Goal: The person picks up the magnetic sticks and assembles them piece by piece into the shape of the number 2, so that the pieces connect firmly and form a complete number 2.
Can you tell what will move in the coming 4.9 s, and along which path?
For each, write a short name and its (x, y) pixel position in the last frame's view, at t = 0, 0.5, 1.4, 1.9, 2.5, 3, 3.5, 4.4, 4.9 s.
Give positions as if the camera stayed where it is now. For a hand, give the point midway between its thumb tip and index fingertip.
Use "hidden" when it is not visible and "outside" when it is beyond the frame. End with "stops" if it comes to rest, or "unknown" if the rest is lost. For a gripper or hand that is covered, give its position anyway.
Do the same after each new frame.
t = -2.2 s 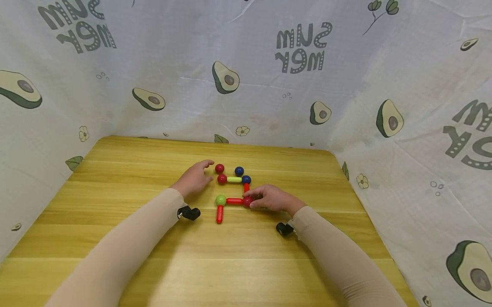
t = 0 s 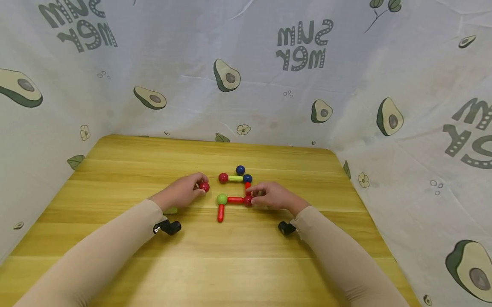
red magnetic ball: (204, 187) (205, 203) (210, 223) (213, 224) (217, 224) stops
left hand: (215, 188) (216, 205) (222, 226) (223, 226) (227, 228) (230, 228) (231, 227) (231, 227) (227, 229)
right hand: (256, 199) (238, 199) (230, 200) (230, 200) (230, 199) (230, 199) (229, 199) (254, 200) (251, 202)

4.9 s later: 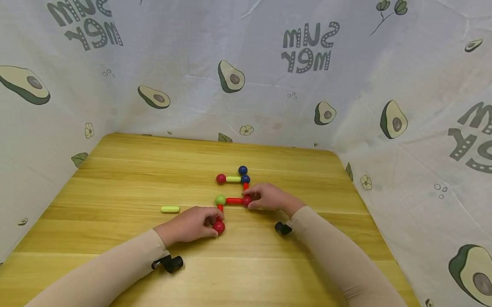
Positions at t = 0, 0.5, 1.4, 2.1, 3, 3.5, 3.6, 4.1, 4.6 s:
red magnetic ball: (219, 227) (213, 225) (209, 219) stops
yellow-green magnetic stick: (171, 209) (171, 209) hidden hidden (171, 210) (175, 204) (177, 203) (191, 202) (206, 204)
magnetic stick and ball assembly: (234, 201) (228, 199) (225, 194) (222, 190) stops
left hand: (229, 230) (223, 227) (220, 220) (202, 211) (183, 213) (187, 205) (189, 205) (199, 205) (215, 208)
right hand: (253, 203) (247, 201) (242, 196) (242, 194) stops

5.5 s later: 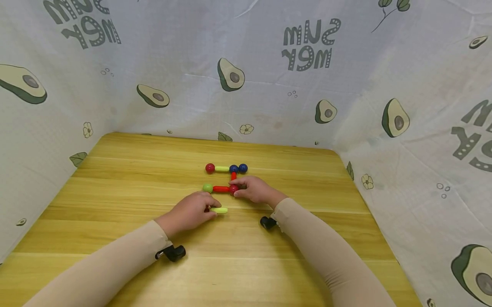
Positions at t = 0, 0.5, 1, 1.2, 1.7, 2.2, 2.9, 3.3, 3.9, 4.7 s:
blue magnetic ball: (243, 168) (243, 168) (243, 168) (243, 168) (243, 168) (243, 168) (243, 168) (243, 168) (244, 170) (248, 184)
right hand: (239, 190) (239, 190) (239, 190) (238, 190) (239, 190) (242, 188) (253, 168) (251, 167) (252, 170) (256, 187)

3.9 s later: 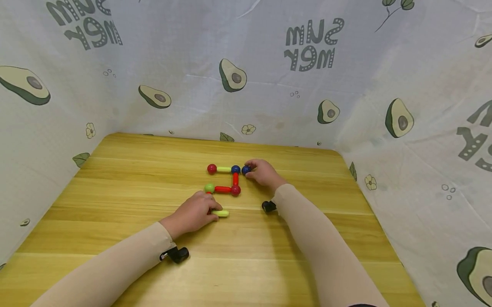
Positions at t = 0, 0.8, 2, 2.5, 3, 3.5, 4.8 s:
blue magnetic ball: (246, 171) (250, 185) (243, 202) (238, 205) stops
right hand: (254, 171) (258, 187) (251, 205) (247, 209) stops

